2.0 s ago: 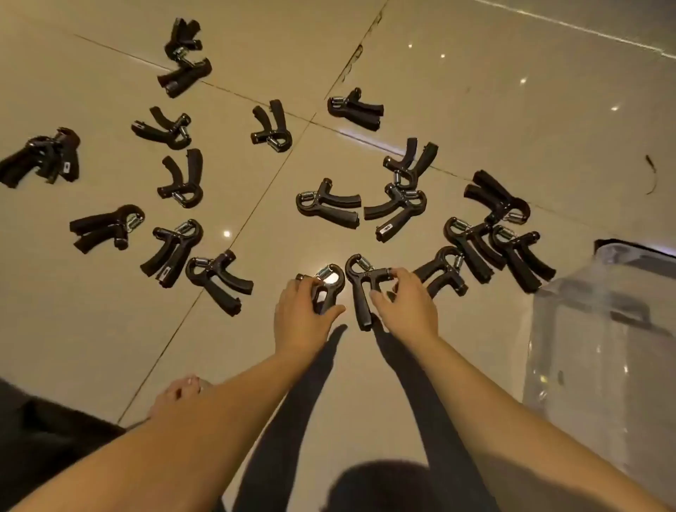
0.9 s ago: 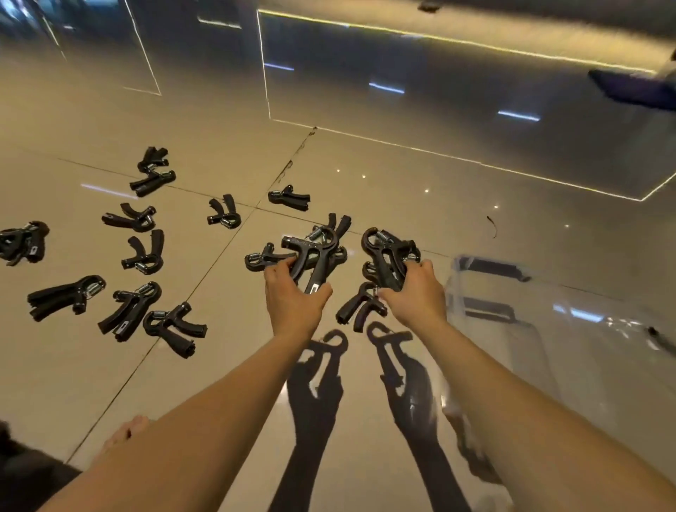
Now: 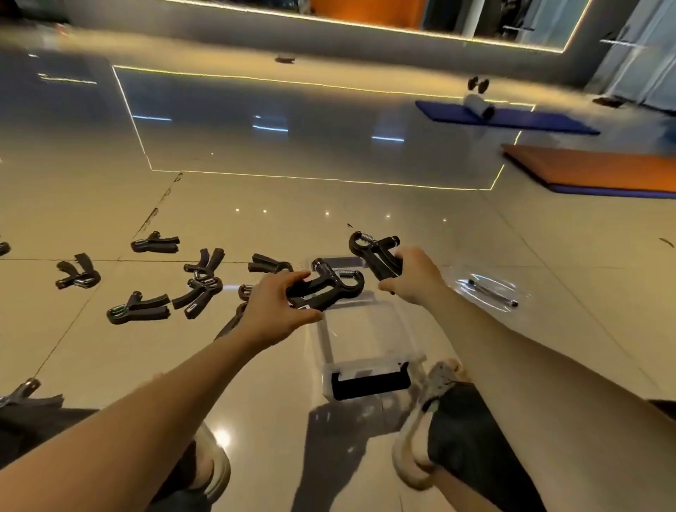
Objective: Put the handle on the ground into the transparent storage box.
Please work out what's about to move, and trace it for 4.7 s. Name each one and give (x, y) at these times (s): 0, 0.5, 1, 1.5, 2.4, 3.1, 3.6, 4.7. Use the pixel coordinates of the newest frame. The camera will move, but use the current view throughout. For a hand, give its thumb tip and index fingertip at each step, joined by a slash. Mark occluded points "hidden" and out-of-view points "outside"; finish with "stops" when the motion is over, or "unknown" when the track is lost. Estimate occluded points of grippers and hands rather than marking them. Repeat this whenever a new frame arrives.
black hand grip strengthener: (331, 287) (370, 319) (372, 344) (368, 366) (368, 349) stops
black hand grip strengthener: (376, 254) (398, 279) (393, 274) (392, 274) (396, 255) (362, 267) (369, 292) (360, 337)
left hand: (323, 313)/(308, 272) (361, 339)/(357, 315) (361, 362)/(357, 344) (360, 375)/(357, 363) (378, 254)/(376, 259) (353, 255)/(361, 254) (368, 301)/(366, 280) (357, 344)/(353, 329)
right hand: (375, 287)/(390, 267) (396, 299)/(409, 288) (391, 287)/(403, 279) (391, 289)/(404, 280) (393, 275)/(407, 257) (392, 242)/(395, 241) (390, 280)/(390, 277) (394, 291)/(397, 281)

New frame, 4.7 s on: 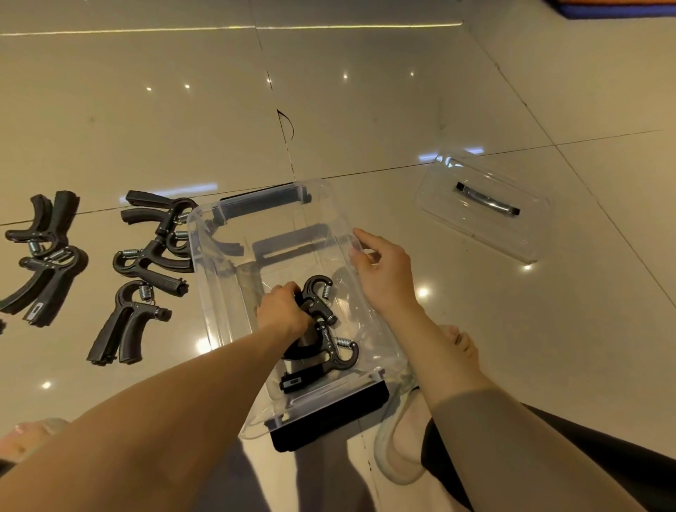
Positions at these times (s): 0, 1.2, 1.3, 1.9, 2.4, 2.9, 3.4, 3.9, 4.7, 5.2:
black hand grip strengthener: (314, 303) (312, 314) (312, 314) (341, 297) stops
black hand grip strengthener: (129, 320) (129, 320) (129, 320) (129, 320) (129, 320) (129, 320) (124, 308) (83, 268) (327, 203) (342, 245)
black hand grip strengthener: (195, 247) (195, 247) (195, 247) (195, 247) (195, 247) (195, 247) (191, 245) (164, 200) (372, 158) (362, 161)
transparent storage box with black latches: (294, 308) (294, 308) (294, 308) (340, 292) (340, 279) stops
left hand: (310, 317)/(301, 293) (292, 319)/(299, 293) (291, 319)/(298, 292) (326, 277)/(320, 238) (201, 207)/(195, 161) (100, 291)/(72, 275) (142, 322)/(123, 308) (104, 288)/(63, 265) (322, 229)/(311, 191) (337, 264)/(332, 245)
right hand: (353, 248)/(357, 227) (354, 254)/(356, 227) (354, 254)/(356, 227) (394, 246)/(399, 220) (294, 198)/(311, 161) (171, 263)/(181, 241) (205, 272)/(216, 247) (172, 231)/(193, 213) (364, 185)/(383, 175) (359, 184)/(376, 167)

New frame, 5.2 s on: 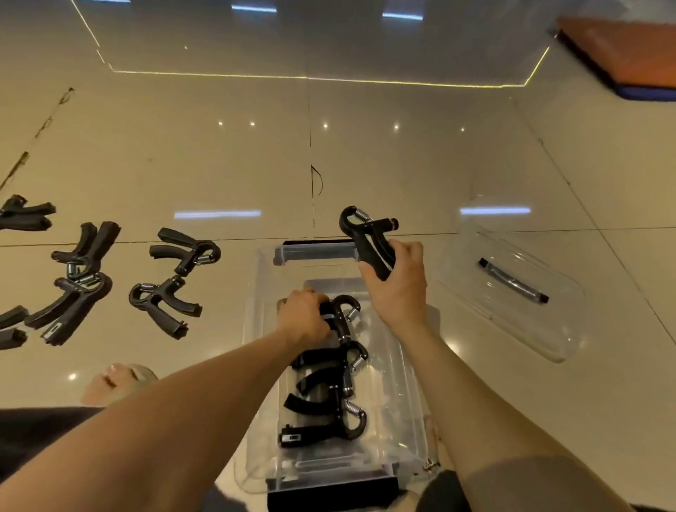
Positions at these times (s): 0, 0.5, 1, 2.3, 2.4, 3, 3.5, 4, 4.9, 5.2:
black hand grip strengthener: (339, 316) (334, 317) (336, 316) (322, 332) (322, 332) (322, 332) (322, 332) hidden hidden hidden
black hand grip strengthener: (369, 238) (369, 238) (369, 238) (347, 212) (341, 210) (336, 263) (344, 277) (337, 307) stops
left hand: (334, 332)/(333, 311) (316, 324)/(326, 303) (332, 322)/(325, 299) (336, 225)/(309, 195) (325, 221)/(305, 188) (317, 253)/(332, 237) (343, 300)/(332, 256) (333, 323)/(327, 300) (329, 326)/(323, 300) (336, 323)/(322, 291)
right hand: (362, 260)/(383, 244) (362, 261)/(386, 243) (362, 262)/(384, 244) (326, 254)/(357, 222) (330, 247)/(352, 227) (370, 226)/(368, 220) (373, 256)/(369, 252) (379, 269)/(386, 244) stops

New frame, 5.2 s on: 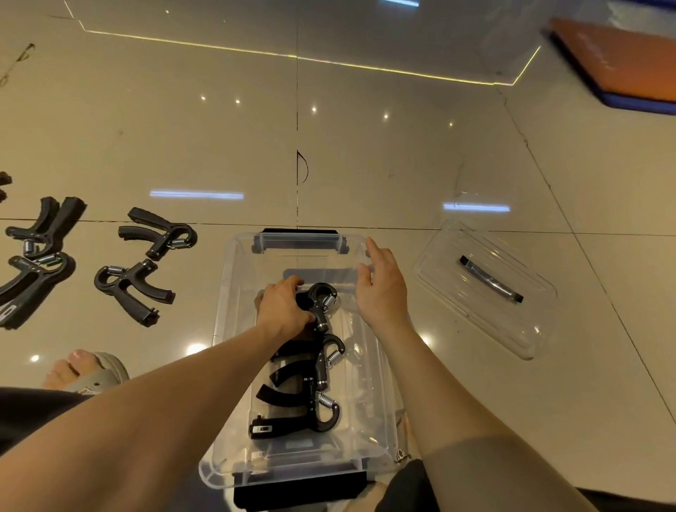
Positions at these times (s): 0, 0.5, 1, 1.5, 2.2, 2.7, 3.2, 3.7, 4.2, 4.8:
black hand grip strengthener: (315, 302) (303, 310) stops
black hand grip strengthener: (132, 287) (132, 287) (132, 287) (125, 284) (141, 291) (130, 274) (145, 262) (196, 285) (216, 289) (226, 312)
black hand grip strengthener: (162, 233) (162, 233) (162, 233) (161, 229) (176, 243) (177, 225) (213, 202) (300, 245) (312, 257) (301, 270)
left hand: (315, 315)/(302, 282) (277, 242)/(270, 204) outside (90, 285)/(92, 250) (116, 297)/(114, 270) (105, 269)/(106, 248) (104, 247)/(113, 222) (158, 273)/(161, 246) (185, 252)/(198, 232) (224, 253)/(234, 253)
right hand: (364, 262)/(370, 236) (328, 231)/(342, 209) (97, 229)/(107, 206) (144, 233)/(159, 217) (159, 245)/(169, 227) (147, 234)/(165, 212) (173, 224)/(197, 179) (282, 277)/(303, 232) (285, 279)/(302, 246) (274, 300)/(282, 261)

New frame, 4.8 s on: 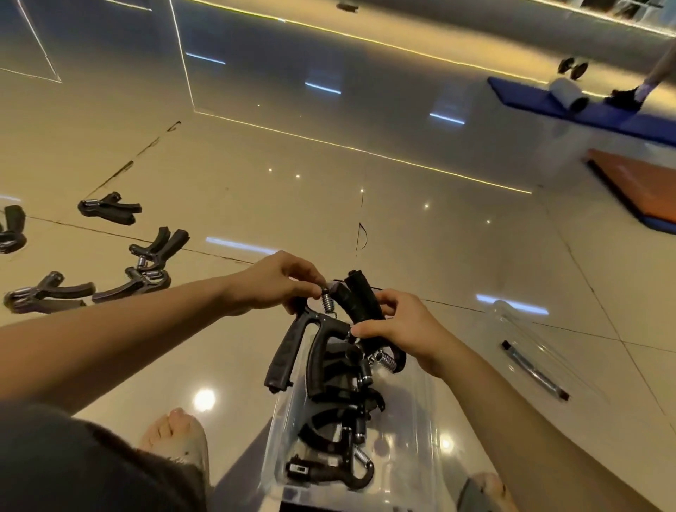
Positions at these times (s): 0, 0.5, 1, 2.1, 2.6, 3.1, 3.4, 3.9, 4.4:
black hand grip strengthener: (313, 336) (290, 351) (286, 349) (354, 361) (360, 407) (357, 408) (357, 407) (350, 401) (350, 401)
black hand grip strengthener: (367, 318) (343, 356) (339, 356) (428, 314) (422, 318) (420, 317) (419, 317) (416, 320) (392, 321)
left hand: (319, 289)/(325, 291) (307, 310)/(309, 307) (302, 338)/(286, 305) (328, 381)/(348, 341) (349, 423)/(355, 385) (344, 407)/(354, 385) (345, 405)/(347, 382) (380, 334)/(366, 302) (371, 324)/(372, 312)
right hand: (353, 334)/(359, 305) (324, 356)/(336, 347) (318, 356)/(337, 336) (413, 323)/(431, 301) (411, 328)/(430, 304) (411, 325)/(427, 301) (411, 325)/(426, 301) (409, 334)/(419, 303) (386, 340)/(392, 301)

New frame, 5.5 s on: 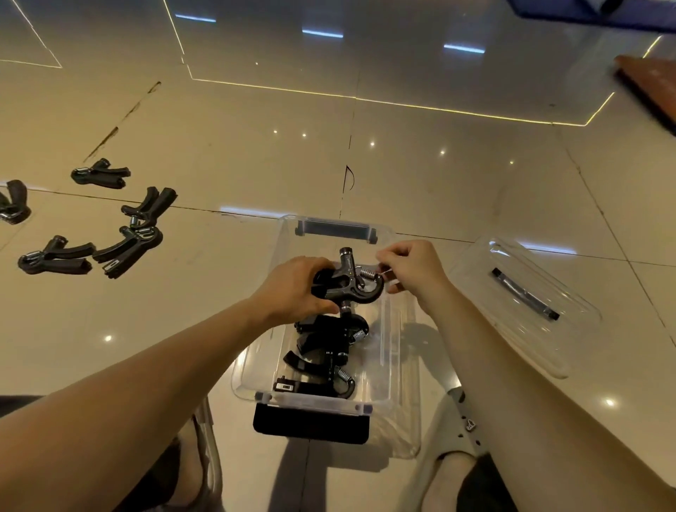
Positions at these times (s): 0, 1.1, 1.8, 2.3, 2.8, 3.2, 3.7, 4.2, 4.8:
black hand grip strengthener: (350, 282) (331, 372) (331, 373) (320, 365) (320, 365) hidden hidden hidden hidden
black hand grip strengthener: (131, 248) (131, 248) (131, 248) (131, 248) (131, 248) (131, 248) (131, 248) (123, 249) (125, 265)
left hand: (341, 307)/(338, 272) (314, 384)/(318, 355) (318, 379)/(320, 357) (329, 332)/(331, 322) (101, 222)/(110, 207) outside outside (68, 278)/(76, 250) (68, 270)/(73, 262)
right hand: (380, 255)/(377, 259) (389, 271)/(397, 253) (387, 272)/(397, 253) (380, 265)/(391, 250) (174, 216)/(191, 202) outside (96, 246)/(108, 233) (106, 260)/(121, 237) (117, 277)/(124, 251)

